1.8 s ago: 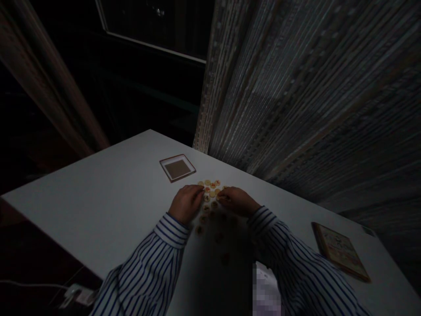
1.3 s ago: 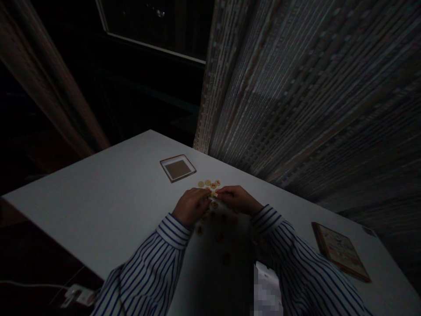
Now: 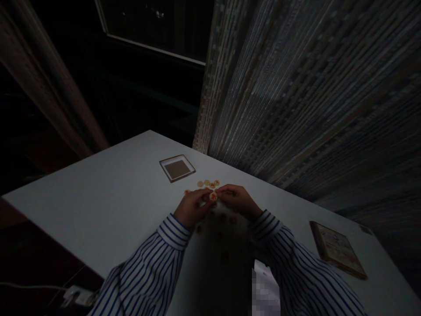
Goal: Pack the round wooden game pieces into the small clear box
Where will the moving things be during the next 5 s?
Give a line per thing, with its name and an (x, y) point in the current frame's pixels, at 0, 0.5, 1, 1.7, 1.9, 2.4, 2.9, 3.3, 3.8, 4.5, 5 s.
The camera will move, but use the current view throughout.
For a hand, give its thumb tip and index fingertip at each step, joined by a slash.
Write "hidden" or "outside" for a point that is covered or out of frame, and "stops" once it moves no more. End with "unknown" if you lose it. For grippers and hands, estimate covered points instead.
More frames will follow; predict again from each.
round wooden game piece with red character: (213, 197) (210, 196) (208, 197) (215, 204) (221, 207) (238, 212) (261, 219) (262, 221) (261, 222) hidden hidden
left hand: (213, 201)/(214, 193) (215, 201)/(210, 194) (215, 200)/(209, 195) (218, 201)/(214, 199) (223, 203)/(221, 200) (238, 210)/(237, 204) (263, 216)/(256, 212) (261, 218)/(258, 218) (260, 221)/(257, 217) (257, 225)/(253, 221) (253, 229)/(253, 224)
right hand: (216, 196)/(216, 195) (217, 198)/(214, 199) (223, 204)/(219, 206) (236, 221)/(230, 217) (241, 224)/(236, 217) (265, 224)/(258, 217) (272, 226)/(264, 217) (263, 227)/(258, 219) (260, 225)/(254, 219) (267, 225)/(265, 226) (257, 235)/(255, 235)

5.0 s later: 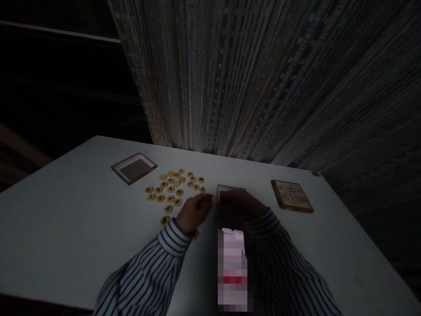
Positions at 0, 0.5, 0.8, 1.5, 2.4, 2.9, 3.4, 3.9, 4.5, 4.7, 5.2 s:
left hand: (212, 203)/(214, 199) (212, 205)/(215, 199) (211, 206)/(215, 200) (212, 210)/(215, 202) (217, 214)/(220, 202) stops
right hand: (220, 207)/(219, 207) (220, 208)/(219, 206) (219, 209)/(220, 208) (219, 209)/(220, 209) (221, 207)/(223, 209) (220, 208)/(223, 208) (227, 209)/(226, 207) (225, 209)/(226, 208) (234, 207)/(232, 207) stops

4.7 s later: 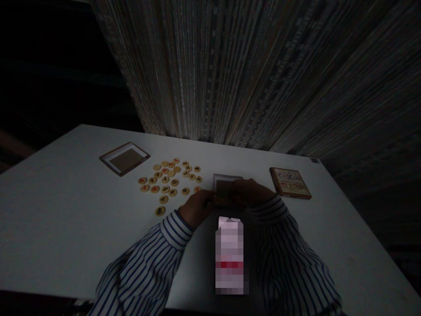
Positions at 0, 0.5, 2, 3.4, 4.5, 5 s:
left hand: (212, 205)/(215, 193) (212, 204)/(215, 193) (211, 204)/(215, 192) (162, 214)/(165, 213) (157, 212)/(156, 203) (133, 173)/(136, 170)
right hand: (231, 197)/(228, 196) (233, 197)/(227, 197) (244, 205)/(239, 194) (261, 196)/(257, 189) (255, 198)/(252, 192) (237, 190)/(232, 186)

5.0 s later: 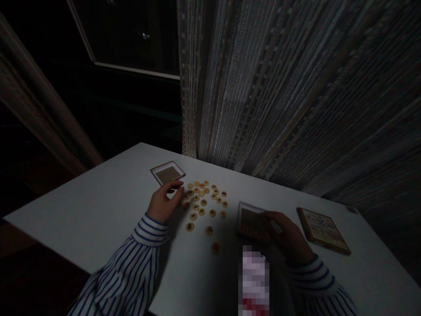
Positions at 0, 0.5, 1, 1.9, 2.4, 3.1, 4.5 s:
left hand: (183, 188)/(182, 185) (187, 181)/(189, 178) (184, 186)/(187, 184) (185, 185)/(187, 183) (185, 186)/(188, 183) (185, 185)/(187, 183) (197, 187)/(195, 184)
right hand: (266, 223)/(260, 217) (242, 202)/(237, 199) (214, 195)/(211, 192) (207, 190)/(208, 192) (207, 190)/(204, 187) (209, 189)/(206, 185) (199, 188)/(199, 185)

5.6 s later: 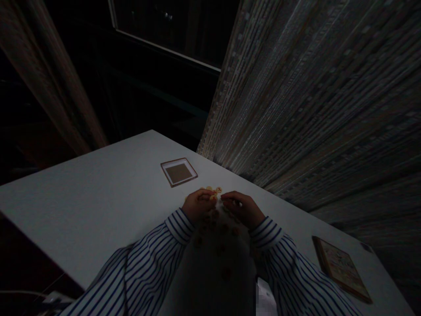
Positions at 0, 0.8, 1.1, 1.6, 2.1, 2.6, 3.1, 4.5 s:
round wooden game piece: (213, 198) (215, 202) (217, 204) (230, 214) (255, 221) (282, 230) hidden hidden
left hand: (220, 202)/(214, 195) (221, 202)/(215, 200) (222, 199)/(219, 198) (239, 223)/(230, 212) (269, 234)/(254, 220) (295, 236)/(287, 227) (287, 228)/(286, 224) (278, 228)/(279, 231)
right hand: (225, 203)/(220, 200) (257, 216)/(251, 212) (272, 230)/(264, 225) (299, 244)/(290, 235) (299, 252)/(288, 242) (304, 248)/(295, 239) (295, 240)/(288, 230) (278, 237)/(274, 232)

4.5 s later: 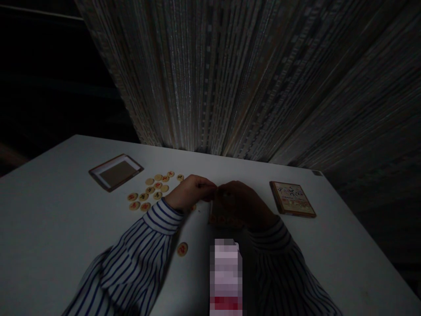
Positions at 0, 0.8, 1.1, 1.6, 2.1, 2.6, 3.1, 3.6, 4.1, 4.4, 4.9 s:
left hand: (217, 191)/(219, 193) (209, 195)/(215, 191) (209, 195)/(214, 189) (209, 196)/(214, 189) (207, 197)/(214, 189) (208, 198)/(215, 189) (208, 197)/(215, 189) (209, 198)/(216, 190) (209, 197)/(215, 190) (207, 196)/(212, 186) (205, 183)/(207, 180)
right hand: (220, 198)/(217, 196) (219, 204)/(219, 204) (214, 206)/(212, 204) (214, 206)/(213, 206) (214, 208)/(214, 210) unknown

